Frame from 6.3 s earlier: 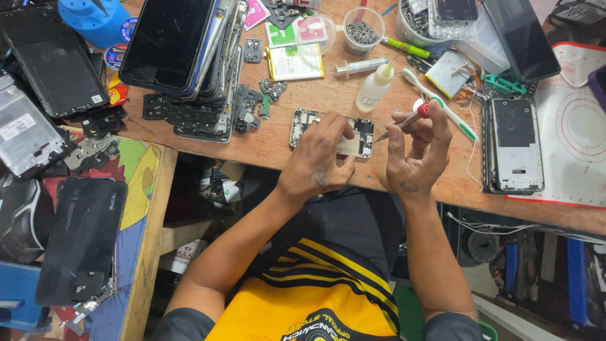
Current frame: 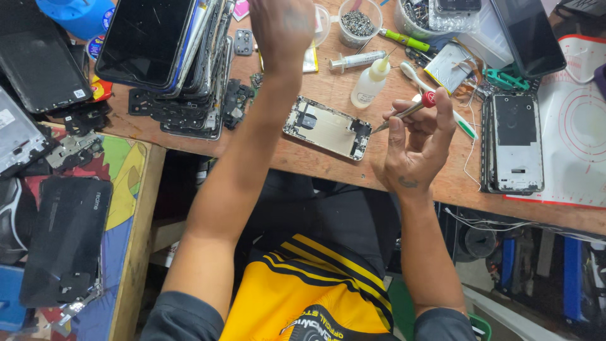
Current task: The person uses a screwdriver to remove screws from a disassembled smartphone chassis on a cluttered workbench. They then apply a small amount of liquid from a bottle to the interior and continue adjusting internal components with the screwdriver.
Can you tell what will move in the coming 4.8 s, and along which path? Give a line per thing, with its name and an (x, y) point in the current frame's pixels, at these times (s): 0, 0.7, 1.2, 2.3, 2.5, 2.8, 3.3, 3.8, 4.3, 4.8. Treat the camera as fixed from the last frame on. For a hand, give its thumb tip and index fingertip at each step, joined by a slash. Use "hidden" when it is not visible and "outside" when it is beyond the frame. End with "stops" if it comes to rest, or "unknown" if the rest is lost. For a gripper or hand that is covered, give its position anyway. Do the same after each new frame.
red-capped precision screwdriver: (405, 113) (403, 120) (403, 121) (405, 120) (397, 117) (391, 118) (379, 119) (381, 119) (387, 119) (396, 113)
right hand: (392, 120)/(441, 95) (392, 126)/(439, 104) (391, 127)/(438, 104) (391, 127)/(439, 104) (380, 128)/(420, 102) (376, 129)/(413, 103) (365, 131)/(389, 102) (373, 133)/(395, 107) (374, 125)/(407, 101) (381, 123)/(421, 97)

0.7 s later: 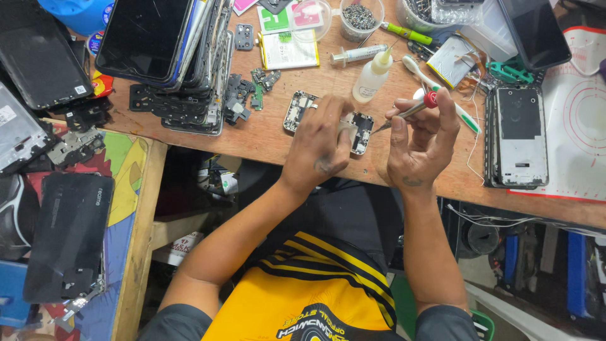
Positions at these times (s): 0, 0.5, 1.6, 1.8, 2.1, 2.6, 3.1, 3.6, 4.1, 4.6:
red-capped precision screwdriver: (407, 113) (407, 114) (409, 113) (400, 110) (395, 112) (383, 112) (385, 113) (391, 112) (399, 106) (423, 107)
left hand: (344, 132)/(350, 110) (360, 117)/(354, 114) (360, 114)/(352, 115) (359, 114)/(352, 115) (359, 114)/(352, 115) (359, 114)/(354, 110) (348, 124)/(354, 116) (345, 129)/(360, 123) (350, 130)/(359, 125) (367, 131)/(361, 129)
right hand: (395, 120)/(444, 96) (394, 120)/(443, 97) (394, 120)/(443, 96) (384, 121)/(424, 95) (380, 122)/(417, 95) (368, 124)/(393, 95) (376, 127)/(399, 100) (377, 118)/(411, 94) (385, 117)/(425, 90) (414, 110)/(469, 94)

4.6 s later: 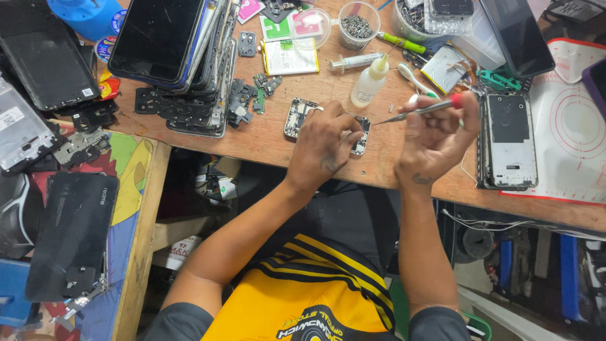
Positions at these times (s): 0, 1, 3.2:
red-capped precision screwdriver: (419, 111) (437, 105) (436, 107)
left hand: (365, 134)/(360, 133) (360, 94)/(352, 93) outside
right hand: (411, 114)/(463, 99) (425, 105)/(482, 92) (426, 107)/(479, 91)

